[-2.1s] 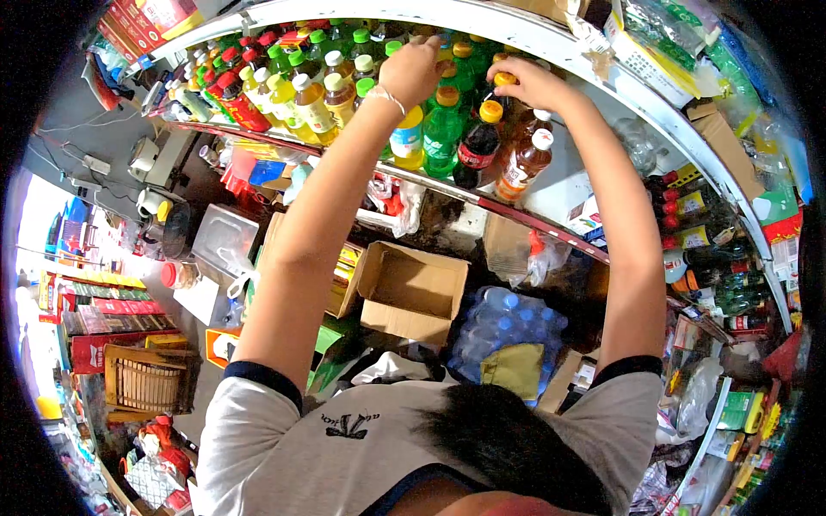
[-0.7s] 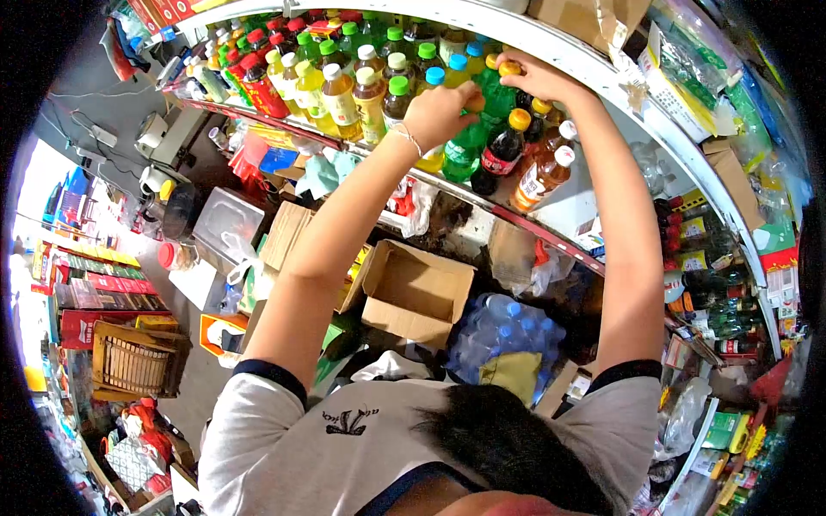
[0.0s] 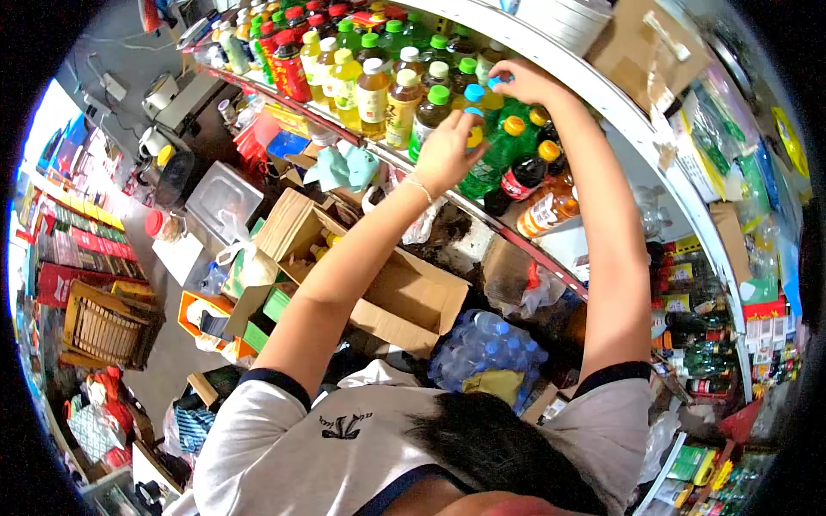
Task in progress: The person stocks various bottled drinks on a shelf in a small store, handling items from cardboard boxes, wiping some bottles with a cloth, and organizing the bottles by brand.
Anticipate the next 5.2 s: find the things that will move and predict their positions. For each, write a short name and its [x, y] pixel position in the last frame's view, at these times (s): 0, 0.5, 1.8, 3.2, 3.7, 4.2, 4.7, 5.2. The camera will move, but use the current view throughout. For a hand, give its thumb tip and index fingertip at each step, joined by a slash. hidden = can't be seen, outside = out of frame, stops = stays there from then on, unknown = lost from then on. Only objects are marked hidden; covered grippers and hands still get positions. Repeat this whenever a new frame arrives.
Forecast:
green-capped green tea bottle: hidden hidden hidden [467, 66] [484, 76] [484, 78] [471, 73] [470, 88]
blue-capped yellow drink bottle: [490, 97] [470, 107] [489, 116] stops
left hand: [487, 142]/[479, 119] [510, 150]/[493, 131] [500, 153]/[488, 127] [432, 132]/[416, 95] [450, 135]/[413, 95] [455, 138]/[412, 96] stops
right hand: [489, 89]/[488, 74] [480, 104]/[475, 89] [496, 109]/[487, 95] [475, 48]/[486, 36] [516, 75]/[526, 62] [518, 59]/[527, 46] [483, 50]/[491, 33] [459, 77]/[467, 62]

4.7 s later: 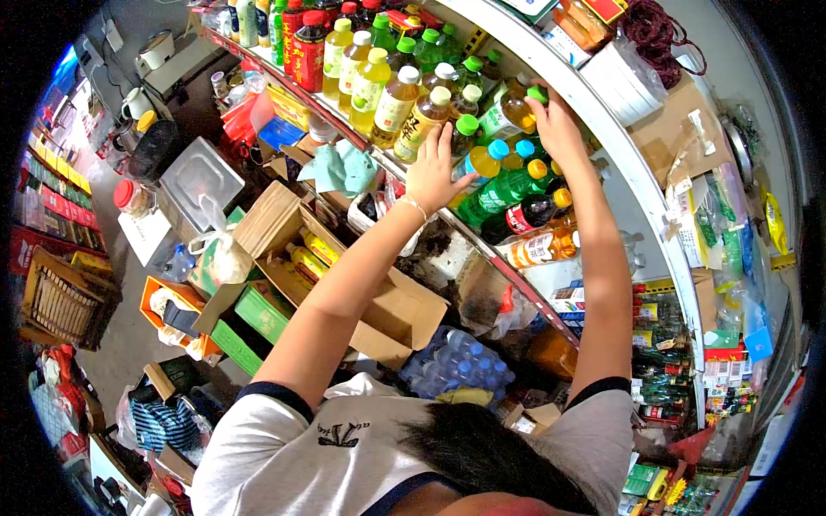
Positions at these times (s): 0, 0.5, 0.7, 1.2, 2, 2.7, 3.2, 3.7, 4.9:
green-capped green tea bottle: [510, 110] [497, 120] [490, 129] stops
left hand: [477, 173]/[446, 121] [475, 172]/[448, 121] [476, 173]/[449, 120] [446, 190]/[432, 154] unknown
right hand: [531, 92]/[541, 77] [491, 108]/[501, 93] [488, 124]/[492, 106] [513, 117]/[532, 94] [348, 371]/[349, 367] [335, 381]/[334, 374] unknown

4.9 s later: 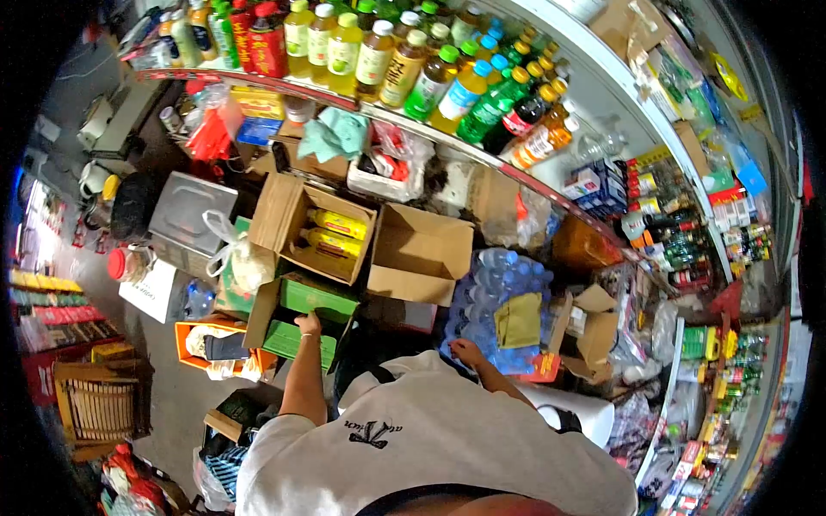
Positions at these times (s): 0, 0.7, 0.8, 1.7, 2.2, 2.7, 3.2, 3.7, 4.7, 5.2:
white-capped amber iced tea bottle: [542, 142] [542, 142] [542, 142] [547, 136] [556, 140] [553, 151] [548, 150] [559, 143] [540, 136] [537, 139]
left hand: [311, 306]/[305, 313] [309, 308]/[313, 309] [308, 309]/[309, 309] [302, 358]/[307, 359] [324, 359]/[322, 363] [324, 363]/[323, 360] [326, 362]/[325, 363] [326, 360]/[324, 362] [321, 358]/[324, 358] [320, 356]/[317, 354]
right hand: [449, 341]/[448, 343] [422, 333]/[423, 333] [420, 331]/[421, 331] [521, 147]/[541, 141] [534, 141]/[565, 136] [541, 93]/[570, 79] [540, 95]/[567, 78] [544, 124]/[585, 117] [527, 148]/[542, 141] [512, 166]/[531, 154]

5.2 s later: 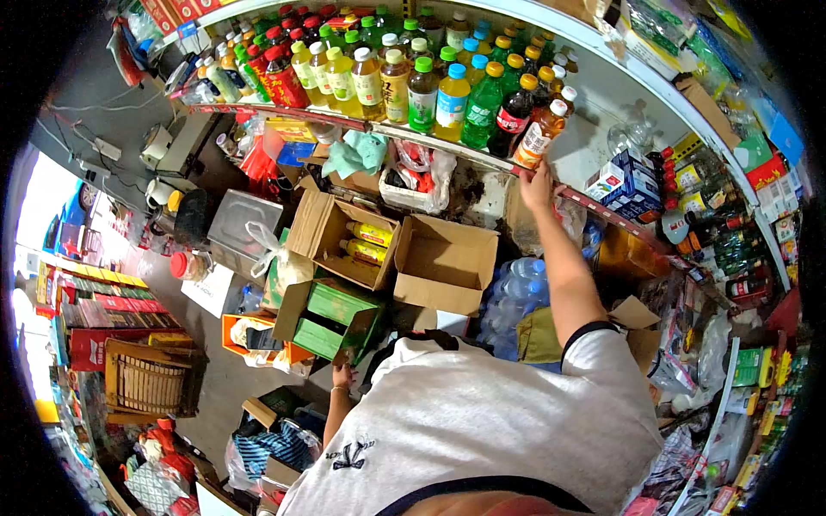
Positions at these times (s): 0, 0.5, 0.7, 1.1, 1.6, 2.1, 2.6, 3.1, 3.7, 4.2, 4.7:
left hand: [344, 355]/[343, 353] [344, 366]/[351, 367] [355, 363]/[357, 370] [359, 366]/[357, 368] [369, 368]/[347, 361] [372, 373]/[366, 364] [345, 400]/[341, 396] [319, 406]/[320, 405] [340, 385]/[340, 380] [327, 350]/[325, 347] [321, 361]/[322, 361]
right hand: [523, 167]/[544, 153] [440, 315]/[444, 320] [456, 289]/[458, 289] [448, 328]/[448, 329] [440, 307]/[440, 307] [459, 306]/[458, 307] [417, 327]/[421, 318] [355, 351]/[355, 330] [352, 343]/[348, 336] [337, 185]/[334, 173] [311, 54]/[313, 34]

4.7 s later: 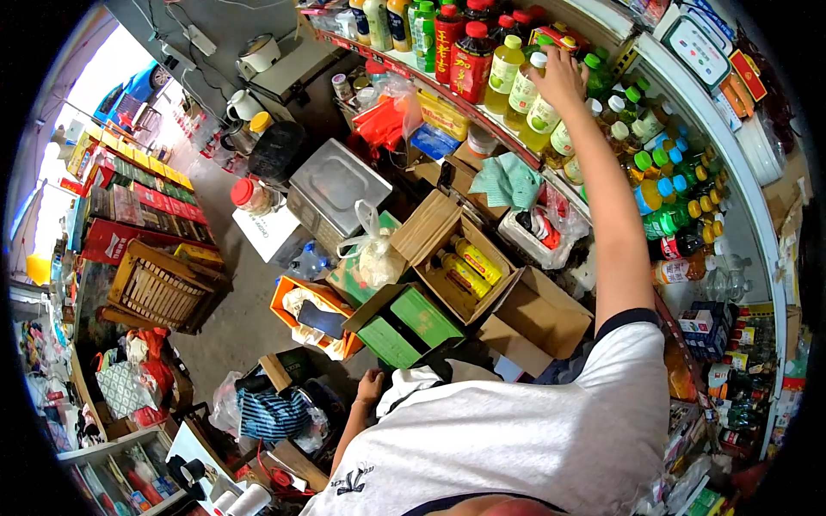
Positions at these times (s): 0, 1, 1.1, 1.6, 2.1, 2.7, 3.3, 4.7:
white-capped yellow tea bottle with pale label: [524, 90] [523, 75] [516, 102] [444, 324] [468, 342] [553, 327] [696, 206] [653, 140]
left hand: [382, 370]/[380, 368] [379, 330]/[380, 324] [380, 319]/[382, 312] [365, 357]/[399, 317] [410, 337]/[425, 319] [528, 315]/[533, 250] [524, 141]/[507, 127] [520, 156]/[502, 121]
right hand: [535, 65]/[546, 44] [544, 44]/[548, 21] [542, 54]/[544, 28] [400, 352]/[410, 284] [437, 409]/[454, 380] [567, 430]/[595, 424] [690, 265]/[720, 254] [647, 120]/[662, 112]

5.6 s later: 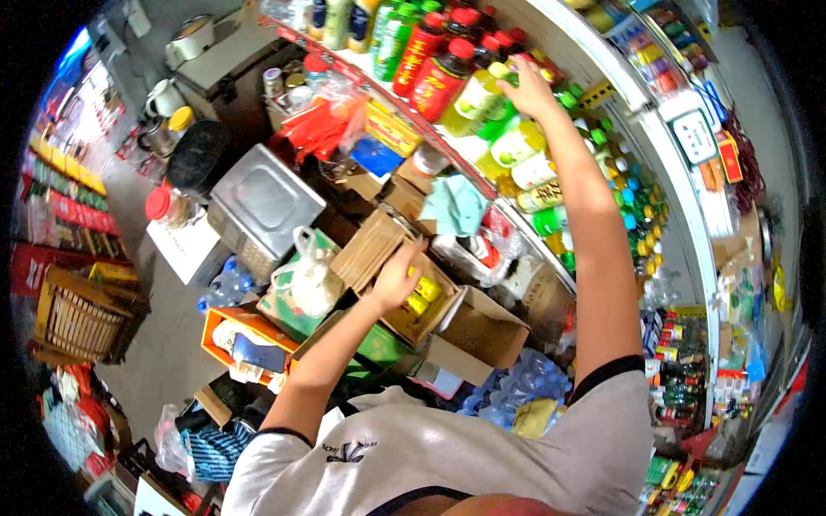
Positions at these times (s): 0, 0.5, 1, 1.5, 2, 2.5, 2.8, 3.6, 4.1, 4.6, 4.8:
yellow-capped green plum drink bottle: [475, 97] [468, 111] [488, 125] stops
green cardboard box: [368, 346] [368, 346] [368, 346] [368, 346] [368, 346] [350, 345] [349, 336] [354, 343] [357, 352] stops
left hand: [418, 264]/[423, 242] [282, 383]/[283, 375] [278, 376]/[279, 371] [277, 395]/[277, 387] [284, 386]/[284, 377] [330, 371]/[333, 360] [354, 379]/[368, 372] [354, 367]/[345, 354] [335, 383]/[328, 379] [331, 368]/[329, 361] [334, 365]/[331, 357]
right hand: [499, 78]/[512, 50] [470, 102]/[482, 81] [500, 121]/[514, 95] [510, 101]/[515, 82] [458, 200]/[463, 176] [394, 401]/[395, 394] [403, 400]/[406, 394] [418, 406]/[419, 403] [417, 395]/[419, 392] stops

